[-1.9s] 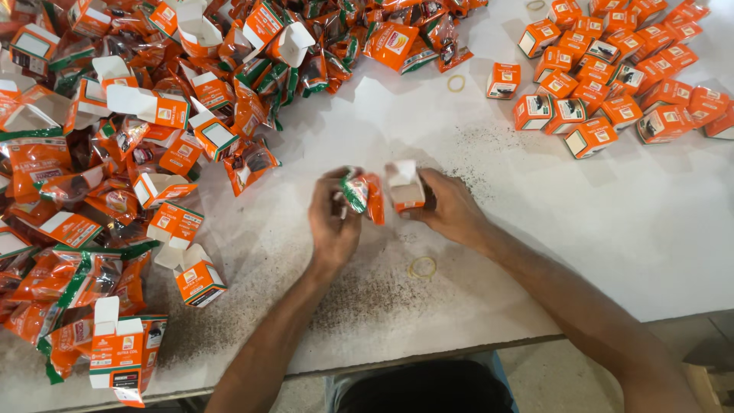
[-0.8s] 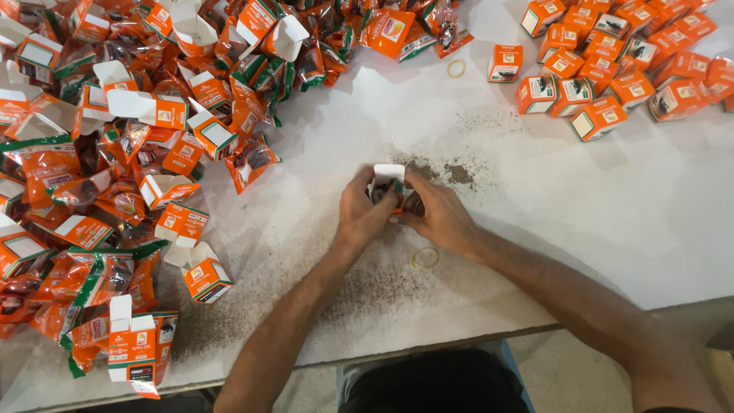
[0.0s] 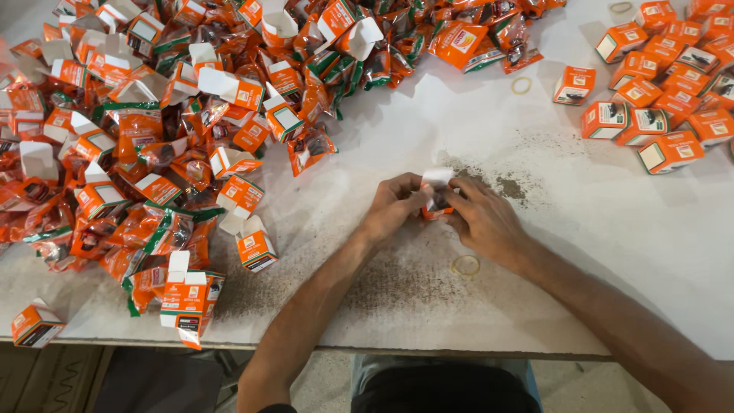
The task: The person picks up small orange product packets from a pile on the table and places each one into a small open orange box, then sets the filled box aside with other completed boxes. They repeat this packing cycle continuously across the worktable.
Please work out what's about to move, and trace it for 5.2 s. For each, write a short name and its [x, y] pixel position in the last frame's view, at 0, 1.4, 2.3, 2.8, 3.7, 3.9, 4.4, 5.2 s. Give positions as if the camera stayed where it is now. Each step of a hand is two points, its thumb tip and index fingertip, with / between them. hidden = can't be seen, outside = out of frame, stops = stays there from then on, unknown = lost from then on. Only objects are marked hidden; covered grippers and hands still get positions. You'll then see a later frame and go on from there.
small orange box: [436, 197] [551, 124] [585, 107] stops
small orange box: [282, 118] [282, 118] [455, 202] [454, 192] [446, 198] [447, 196] [448, 203] [460, 214]
orange and green packet: hidden hidden [394, 186] [464, 210] [449, 204] [448, 201] hidden hidden
orange and green packet: [310, 149] hidden [347, 170] [378, 164] stops
left hand: [426, 194]/[429, 195] [315, 139]/[269, 115] [381, 201]/[390, 174] [454, 226]/[466, 199] [451, 194]/[444, 191] [443, 201]/[449, 190] [452, 196]/[453, 191] [448, 233]/[453, 219]
right hand: [443, 219]/[441, 193] [489, 179]/[517, 143] [458, 223]/[465, 191] [460, 230]/[463, 198] [453, 228]/[466, 189] [453, 225]/[455, 190] [454, 225]/[465, 202] [458, 226]/[460, 212]

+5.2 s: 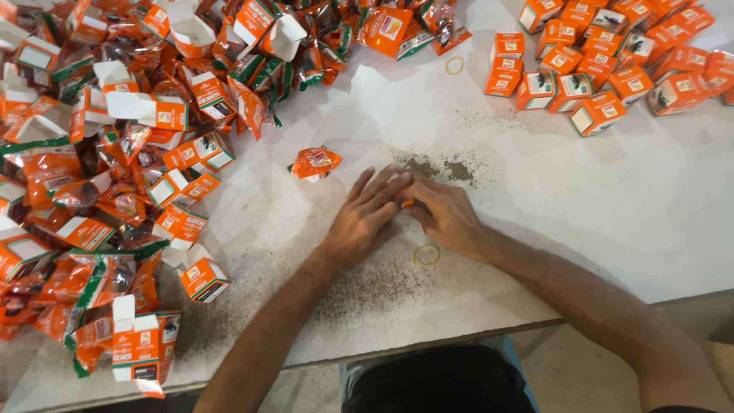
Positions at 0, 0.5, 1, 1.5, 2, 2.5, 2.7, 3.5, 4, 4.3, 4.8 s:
small orange box: [406, 200] [434, 140] [470, 60] stops
small orange box: [198, 154] [198, 154] [374, 185] [398, 184] [398, 183] [394, 184] [396, 179] [396, 181] [398, 184] [402, 184] [397, 179]
orange and green packet: [314, 162] [314, 162] [314, 162] [355, 186] [401, 178] [395, 187] [397, 179] hidden hidden hidden hidden
left hand: [398, 221]/[399, 206] [256, 150]/[250, 129] [374, 196]/[365, 162] [345, 201]/[349, 182] [401, 209]/[412, 181] [397, 184]/[385, 160] [400, 171]/[395, 160] [391, 174]/[390, 172] [384, 173]/[391, 161] [397, 197]/[400, 178] [402, 213]/[397, 189]
right hand: [407, 211]/[406, 198] [441, 165]/[435, 145] [399, 205]/[389, 167] [404, 209]/[405, 172] [407, 212]/[402, 174] [401, 215]/[399, 170] [403, 206]/[411, 164] [405, 203]/[406, 178] [401, 201]/[407, 176] [405, 202]/[417, 174] [395, 208]/[397, 157]

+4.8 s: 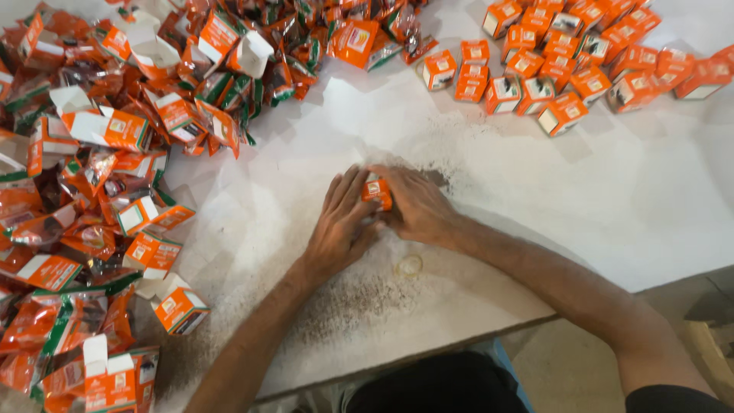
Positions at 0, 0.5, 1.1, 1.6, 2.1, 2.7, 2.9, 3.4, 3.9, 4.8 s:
small orange box: [376, 190] [474, 55] hidden hidden hidden hidden hidden hidden hidden hidden
flattened orange box: [110, 383] [110, 383] [110, 383] [110, 383] [110, 383] [178, 212] [224, 136] [264, 121] [168, 141] [185, 31]
left hand: [383, 224]/[377, 201] [360, 210]/[350, 189] [373, 212]/[360, 179] [372, 202]/[361, 170] outside [114, 224]/[107, 217] [181, 134]/[163, 139] [289, 165]/[229, 107] [159, 161]/[174, 163] [224, 46]/[179, 6]
right hand: [377, 219]/[375, 169] [464, 68]/[485, 29] outside [272, 80]/[250, 53] [261, 394]/[217, 395] [224, 290]/[205, 289] [256, 208]/[234, 199] [304, 133]/[281, 89] [338, 124]/[323, 65] [258, 199]/[244, 185]

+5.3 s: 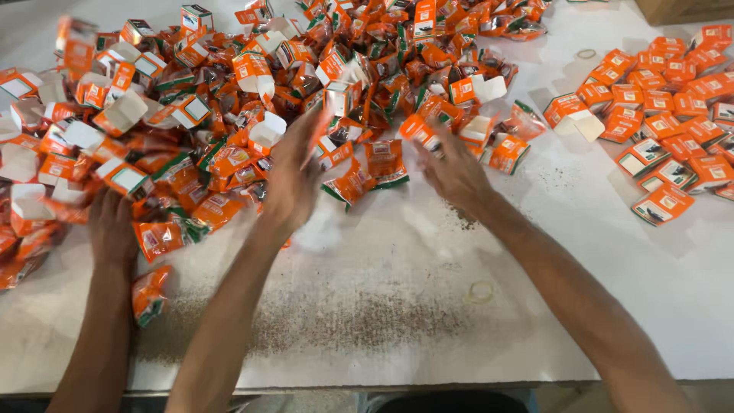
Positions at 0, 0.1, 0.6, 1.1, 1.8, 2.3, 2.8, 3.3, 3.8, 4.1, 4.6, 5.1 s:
flattened orange box: [333, 109] [250, 174] [216, 280] stops
small orange box: [422, 133] [446, 135] [458, 208] [456, 243] [455, 233] [449, 244] [450, 246] [459, 249] [507, 209] [618, 145] stops
orange and green packet: hidden [276, 235] [276, 235] [311, 229] [461, 250] [451, 248] hidden hidden hidden hidden hidden hidden
small orange box: hidden hidden [463, 164] [463, 164] [463, 164] [463, 164] [463, 164] [463, 164] [463, 164] [468, 161] [494, 217] [480, 231]
left hand: [307, 163]/[312, 122] [251, 217]/[229, 177] [229, 304]/[201, 246] [311, 239]/[310, 222] [463, 265]/[455, 246] [446, 239]/[445, 233] [443, 237]/[445, 238] [449, 256]/[453, 243] [460, 219]/[458, 197] [480, 180]/[480, 160] [472, 237]/[481, 230] [439, 181]/[444, 156]
right hand: [422, 168]/[414, 141] [440, 156]/[453, 121] [443, 232]/[444, 198] [458, 264]/[455, 225] [453, 277]/[461, 241] [455, 271]/[465, 232] [459, 269]/[459, 238] [456, 267]/[467, 237] [508, 228]/[505, 212] [502, 218]/[527, 186] [489, 218]/[504, 200] [479, 252]/[483, 221]

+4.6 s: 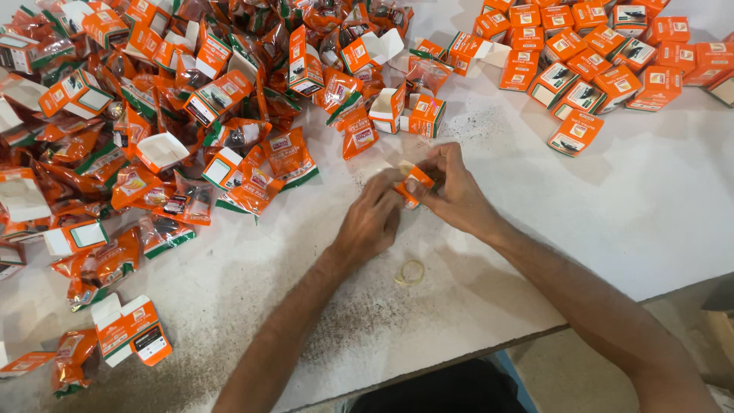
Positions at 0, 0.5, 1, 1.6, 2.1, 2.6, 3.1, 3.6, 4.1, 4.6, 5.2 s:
small orange box: [413, 184] [397, 205] [387, 217] [377, 214] [371, 216] [375, 223] [379, 224] [530, 102] stops
orange and green packet: [359, 134] [347, 138] [381, 216] [379, 217] hidden hidden hidden hidden hidden hidden hidden
small orange box: [388, 109] [388, 109] [388, 109] [388, 109] [388, 109] [388, 109] [388, 109] [405, 117] [424, 179] [401, 192] [376, 202]
orange and green packet: [428, 69] [428, 69] [428, 69] [428, 69] [428, 69] [428, 69] [428, 69] [428, 69] [428, 69] [386, 94] [379, 217]
left hand: [395, 210]/[400, 202] [356, 155]/[352, 127] [371, 234]/[366, 224] [371, 212]/[357, 194] [355, 217]/[366, 211] [377, 237]/[373, 212] [385, 251]/[374, 238] [401, 117]/[408, 89] [404, 98]/[411, 75] [380, 87]/[379, 74] [376, 235]/[374, 211]
right hand: [410, 184]/[423, 160] [401, 227]/[399, 192] [387, 236]/[384, 201] [385, 241]/[385, 199] [384, 237]/[377, 209] [386, 236]/[391, 200] [395, 240]/[384, 228] [426, 177]/[435, 133] [426, 192]/[409, 168] [404, 215]/[402, 178] [389, 236]/[384, 199]

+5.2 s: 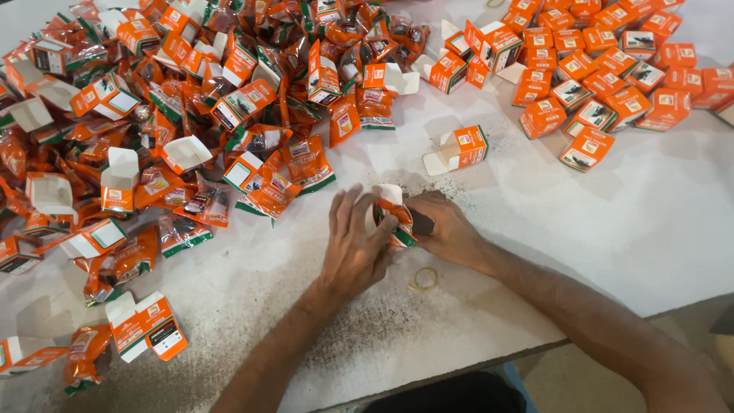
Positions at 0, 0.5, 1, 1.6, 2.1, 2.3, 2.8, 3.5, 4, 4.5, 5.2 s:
small orange box: [392, 209] [390, 212] [389, 213] [395, 217] [424, 178] [513, 90] [484, 88] stops
small orange box: [464, 147] [464, 147] [464, 147] [464, 147] [464, 147] [464, 147] [425, 172] [394, 212] [391, 211] [388, 213] [395, 218]
orange and green packet: [344, 119] [344, 119] [344, 119] [344, 119] [344, 119] [344, 119] [357, 123] [393, 221] [389, 215] hidden hidden
left hand: [391, 240]/[391, 217] [389, 215]/[378, 203] [378, 209]/[384, 212] [400, 226]/[396, 212] [385, 230]/[384, 208] [376, 215]/[375, 195] [365, 159]/[361, 115] [393, 237]/[396, 212] [390, 208]/[385, 192] [388, 210]/[388, 204] [395, 235]/[392, 217]
right hand: [402, 242]/[399, 206] [401, 241]/[406, 196] [407, 239]/[397, 205] [402, 232]/[412, 199] [432, 195]/[436, 170] [488, 159]/[479, 112] [416, 202]/[437, 151] [401, 244]/[397, 205] [400, 242]/[402, 189] [407, 237]/[396, 210] [405, 233]/[415, 203]

